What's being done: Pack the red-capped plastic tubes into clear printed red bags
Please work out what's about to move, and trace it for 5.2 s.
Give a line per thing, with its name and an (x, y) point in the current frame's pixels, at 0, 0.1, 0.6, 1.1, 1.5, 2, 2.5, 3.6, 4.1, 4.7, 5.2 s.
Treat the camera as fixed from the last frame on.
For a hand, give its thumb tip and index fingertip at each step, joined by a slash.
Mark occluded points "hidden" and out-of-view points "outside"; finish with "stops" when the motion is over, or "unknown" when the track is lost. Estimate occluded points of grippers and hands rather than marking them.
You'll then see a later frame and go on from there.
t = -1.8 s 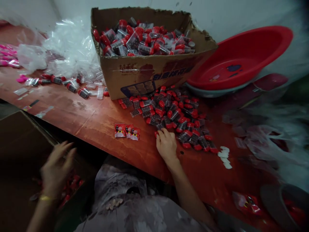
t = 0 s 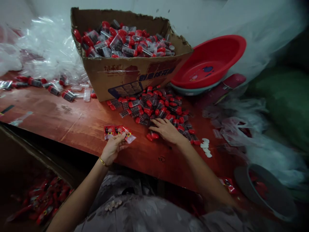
clear printed red bag: (127, 135) (128, 136) (132, 139) (128, 138) (126, 136) (122, 136) (118, 138) hidden hidden hidden hidden
red-capped plastic tube: (150, 137) (150, 137) (143, 152) (139, 149) (137, 144) (129, 143) (126, 144) hidden hidden hidden hidden
red-capped plastic tube: (155, 135) (155, 135) (155, 135) (155, 135) (155, 135) (155, 135) (155, 135) (141, 140) stops
left hand: (127, 132)/(127, 136) (127, 133)/(127, 136) (129, 137)/(130, 140) (133, 142)/(129, 139) (132, 141)/(130, 141) (128, 137)/(130, 137) (124, 137)/(126, 136) (58, 158)/(61, 150) (120, 132)/(122, 130) (124, 131)/(118, 121) (123, 136)/(122, 136)
right hand: (159, 130)/(149, 128) (159, 133)/(153, 129) (146, 155)/(145, 147) (137, 151)/(138, 144) (134, 147)/(136, 141) (127, 146)/(128, 138) (123, 148)/(125, 137) (137, 146)/(141, 136) (140, 144)/(141, 138) (127, 131)/(124, 136) (127, 139)/(123, 139)

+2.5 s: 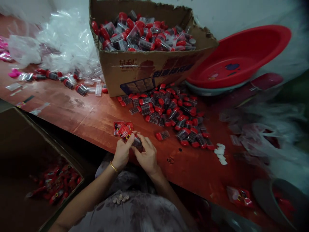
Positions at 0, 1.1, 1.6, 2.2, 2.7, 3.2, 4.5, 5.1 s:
clear printed red bag: hidden (130, 128) (130, 128) (130, 127) (130, 129) (133, 134) (135, 137) (135, 138)
red-capped plastic tube: (163, 135) (150, 138) (150, 139) (153, 139) (153, 139) (152, 143) (147, 150) (148, 146)
left hand: (135, 134)/(136, 133) (71, 148)/(73, 141) (129, 128)/(131, 127) (134, 128)/(128, 118) (133, 133)/(131, 133) (136, 134)/(135, 137) (137, 138)/(138, 141) (142, 144)/(139, 141)
right hand: (132, 145)/(135, 134) (145, 144)/(150, 134) (148, 142)/(150, 136) (137, 128)/(134, 133) (137, 136)/(132, 136) (153, 146)/(153, 143) (148, 151)/(149, 150) (149, 148)/(149, 147)

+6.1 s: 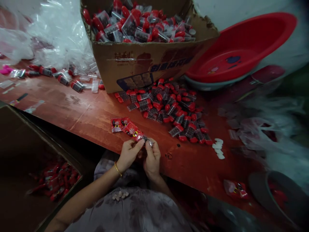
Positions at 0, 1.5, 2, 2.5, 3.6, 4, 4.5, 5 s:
clear printed red bag: hidden (126, 125) (126, 125) (130, 123) (135, 129) (137, 134) (140, 136) (133, 131)
red-capped plastic tube: hidden (156, 133) (155, 134) (156, 136) (158, 140) (149, 150) (147, 149) (143, 143)
left hand: (143, 139)/(144, 143) (76, 137)/(78, 132) (126, 125)/(128, 123) (131, 123)/(128, 115) (137, 129)/(134, 133) (139, 130)/(138, 136) (141, 136)/(141, 137) (140, 137)/(138, 135)
right hand: (146, 143)/(145, 142) (158, 137)/(155, 129) (153, 139)/(150, 135) (135, 123)/(133, 126) (157, 143)/(154, 137) (151, 151)/(145, 149) (149, 149)/(143, 148) (143, 143)/(139, 143)

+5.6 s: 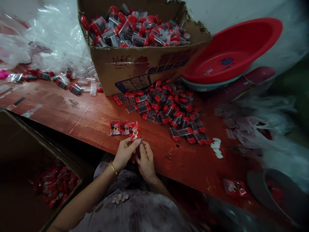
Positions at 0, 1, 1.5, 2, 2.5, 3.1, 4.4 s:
clear printed red bag: (135, 132) (129, 131) (93, 138) hidden hidden hidden hidden
red-capped plastic tube: (138, 146) (133, 138) (100, 143) hidden hidden hidden hidden
clear printed red bag: hidden hidden (127, 128) (127, 128) (127, 128) (132, 129) (134, 136)
red-capped plastic tube: hidden hidden hidden (149, 135) (149, 136) (153, 135) (151, 152)
left hand: (141, 139)/(141, 141) (133, 134)/(135, 136) (100, 143)/(103, 146) (92, 142)/(94, 139) (126, 129)/(128, 125) (135, 131)/(135, 131) (134, 134)/(134, 137)
right hand: (141, 143)/(138, 145) (135, 143)/(134, 139) (146, 135)/(147, 135) (153, 139)/(149, 131) (151, 139)/(150, 134) (137, 131)/(136, 136) (156, 151)/(148, 147)

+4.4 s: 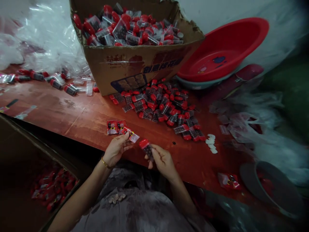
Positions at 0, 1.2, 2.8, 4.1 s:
red-capped plastic tube: (147, 150) (134, 144) hidden hidden
left hand: (130, 133)/(131, 136) (134, 137)/(133, 138) (60, 150)/(62, 143) (124, 128)/(125, 124)
right hand: (152, 148)/(145, 146) (138, 142)/(135, 144) (152, 139)/(151, 128) (141, 140)/(138, 136)

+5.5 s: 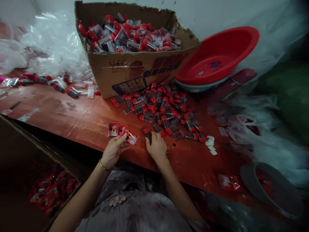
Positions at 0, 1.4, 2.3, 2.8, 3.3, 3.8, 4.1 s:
clear printed red bag: (129, 136) (134, 146) (127, 141) (126, 140) (126, 138) (126, 136) (130, 137)
red-capped plastic tube: (148, 135) (143, 158) (133, 149) (128, 147) (128, 147) (127, 145) (131, 146)
left hand: (128, 134)/(127, 137) (134, 142)/(134, 141) (133, 141)/(133, 141) (134, 145)/(132, 142) (131, 143)/(131, 142) (131, 139)/(131, 140) (135, 144)/(135, 145)
right hand: (148, 138)/(152, 132) (143, 153)/(140, 157) (137, 145)/(134, 149) (133, 146)/(135, 136) (136, 146)/(136, 140) (129, 152)/(129, 152) (132, 150)/(132, 153)

